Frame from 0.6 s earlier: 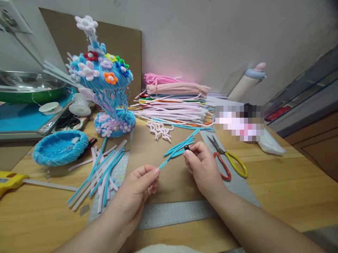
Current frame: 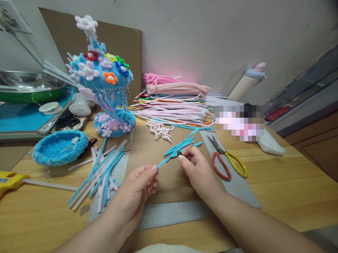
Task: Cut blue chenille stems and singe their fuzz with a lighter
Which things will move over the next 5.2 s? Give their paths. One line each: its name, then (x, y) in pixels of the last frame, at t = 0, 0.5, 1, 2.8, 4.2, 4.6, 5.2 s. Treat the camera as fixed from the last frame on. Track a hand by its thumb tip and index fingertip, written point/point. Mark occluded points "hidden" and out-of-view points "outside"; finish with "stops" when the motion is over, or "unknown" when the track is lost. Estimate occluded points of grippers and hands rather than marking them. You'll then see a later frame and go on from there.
black and purple lighter: (180, 155) (181, 154) (181, 155) (191, 149) hidden hidden hidden
right hand: (178, 155)/(183, 160) (179, 156)/(184, 159) (180, 158)/(183, 159) (189, 150)/(193, 154) unknown

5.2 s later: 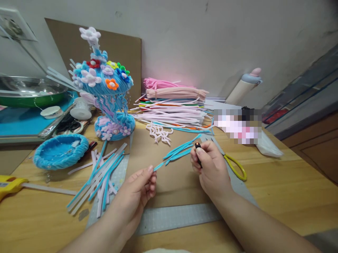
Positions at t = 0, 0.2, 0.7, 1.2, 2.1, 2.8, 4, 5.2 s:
blue chenille stem: (178, 153) (178, 153) (175, 148) (173, 150) (179, 158) (178, 158) (176, 156) (178, 159)
black and purple lighter: hidden (198, 151) (195, 152) (193, 150) (204, 159) (201, 161) (206, 159) (206, 158)
left hand: (155, 166)/(156, 175) (155, 166)/(155, 175) (154, 169)/(155, 172) (146, 165)/(144, 164) (161, 168)/(148, 170) (157, 168)/(147, 172) (157, 168)/(147, 171) (158, 172)/(150, 175)

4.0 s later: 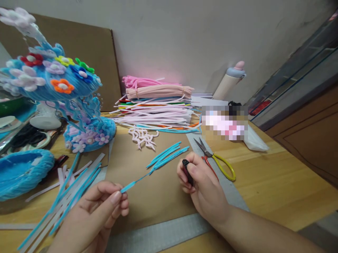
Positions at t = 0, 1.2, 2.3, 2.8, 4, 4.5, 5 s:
blue chenille stem: (155, 170) (158, 173) hidden (166, 173) (163, 170) (137, 159) (140, 155)
black and purple lighter: (187, 171) (188, 169) (174, 175) (165, 187) (159, 196) (178, 165) (181, 159)
right hand: (187, 162)/(188, 170) (184, 161)/(186, 168) (172, 175)/(175, 179) (164, 188)/(168, 191) (157, 196)/(163, 200) (167, 166)/(173, 169) (176, 157)/(168, 156)

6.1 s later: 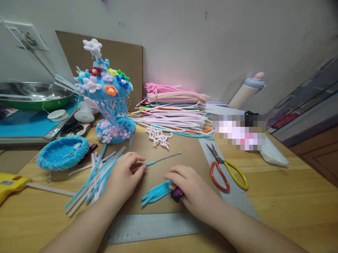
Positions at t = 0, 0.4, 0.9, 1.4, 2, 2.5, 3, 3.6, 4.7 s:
black and purple lighter: (177, 193) (186, 177) (189, 183) (192, 177) (187, 179) (188, 170) (177, 168) (179, 166) (182, 170)
bunch of short blue chenille stems: (158, 193) (167, 187) (165, 190) (163, 186) stops
blue chenille stem: hidden hidden hidden (163, 177) (162, 176) (167, 165) (160, 163) stops
left hand: (144, 167)/(145, 164) (150, 189)/(150, 191) (147, 190)/(149, 194) (149, 186)/(152, 186) (152, 183)/(153, 181) (143, 168)/(146, 165) (146, 168)/(146, 167) (147, 168)/(147, 167) (148, 168)/(150, 168)
right hand: (176, 185)/(166, 182) (190, 178)/(178, 176) (188, 183)/(182, 182) (184, 175)/(180, 176) (178, 173)/(175, 177) (181, 166)/(176, 167) (180, 164)/(168, 163) stops

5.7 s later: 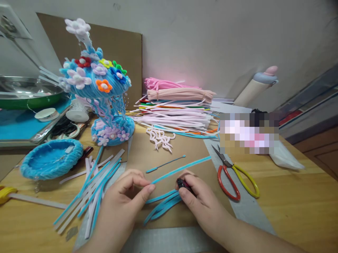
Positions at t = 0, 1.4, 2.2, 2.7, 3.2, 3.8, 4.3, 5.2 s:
black and purple lighter: (184, 186) (181, 196) (179, 203) (185, 207) (189, 219) (184, 211) (189, 194) (189, 194)
blue chenille stem: (181, 169) (181, 167) (180, 165) (180, 165) (180, 166) (180, 166) (180, 166) (158, 146)
left hand: (152, 184)/(149, 190) (151, 179)/(147, 185) (150, 178)/(147, 183) (151, 178)/(147, 184) (151, 177)/(147, 183) (151, 178)/(147, 186) (150, 179)/(147, 186) (138, 170)/(140, 175)
right hand: (179, 187)/(178, 192) (170, 203)/(175, 195) (186, 205)/(182, 205) (189, 206)/(190, 222) (190, 209)/(198, 230) (193, 209)/(185, 216) (183, 206)/(185, 188) (187, 169)/(178, 199)

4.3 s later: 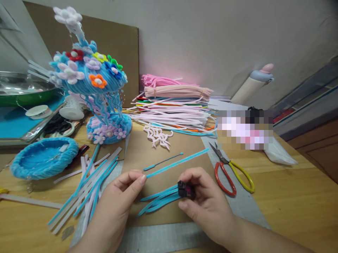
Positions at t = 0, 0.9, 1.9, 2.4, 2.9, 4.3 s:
black and purple lighter: (186, 190) (186, 190) (183, 182) (179, 179) stops
blue chenille stem: (177, 163) (156, 143) (174, 153) (179, 159) (184, 164) (183, 161)
left hand: (147, 176)/(144, 184) (135, 168)/(137, 173) (145, 171)/(146, 174) (147, 172)/(147, 177) (149, 174)/(151, 181) (152, 174)/(153, 182)
right hand: (180, 202)/(182, 185) (184, 166)/(176, 196) (176, 182)/(182, 190) (173, 180)/(178, 188) stops

